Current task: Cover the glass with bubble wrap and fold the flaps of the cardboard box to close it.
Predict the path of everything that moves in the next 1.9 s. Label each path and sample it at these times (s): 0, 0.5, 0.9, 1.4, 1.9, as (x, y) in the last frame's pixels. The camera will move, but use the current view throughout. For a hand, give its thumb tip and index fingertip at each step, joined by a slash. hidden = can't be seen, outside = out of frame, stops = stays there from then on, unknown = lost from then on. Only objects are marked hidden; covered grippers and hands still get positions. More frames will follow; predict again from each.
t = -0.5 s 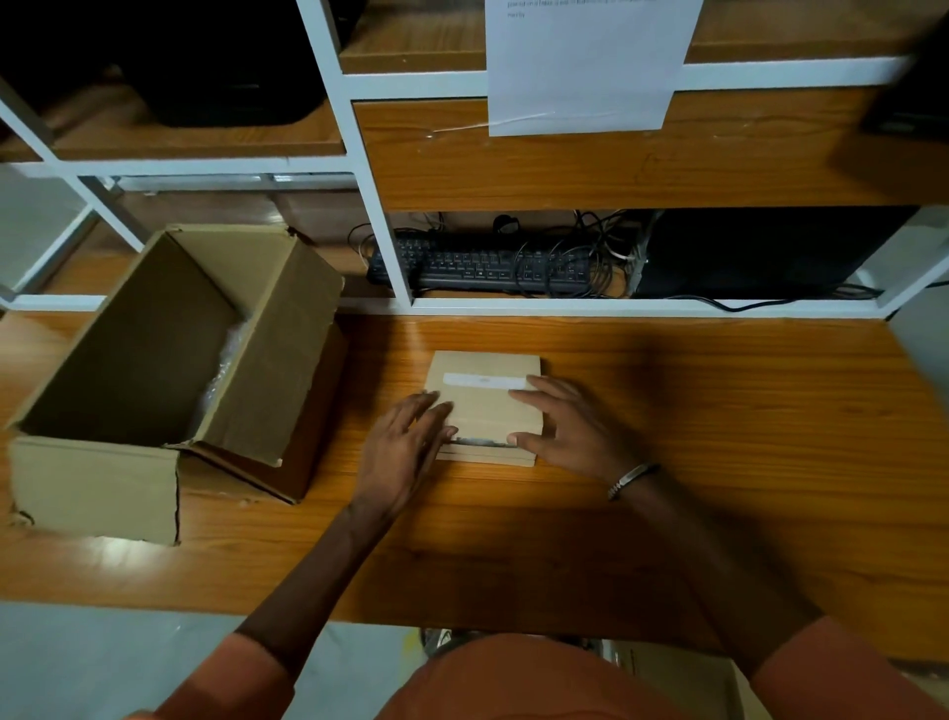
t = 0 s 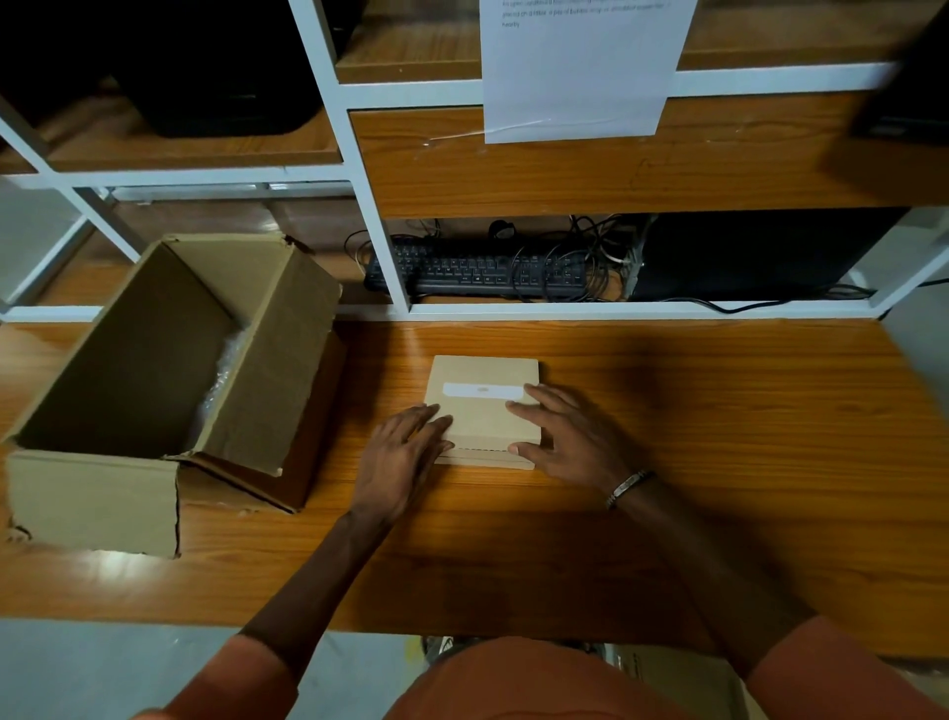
small flat cardboard box with white label: (482, 408) (481, 401) (482, 401) (482, 400) (487, 355)
left hand: (445, 443)/(444, 420) (439, 447)/(443, 409) (424, 461)/(441, 413) (437, 461)/(443, 419) (446, 397)/(455, 368)
right hand: (513, 445)/(512, 399) (517, 439)/(513, 398) (517, 444)/(515, 406) (513, 449)/(514, 410) (519, 390)/(514, 357)

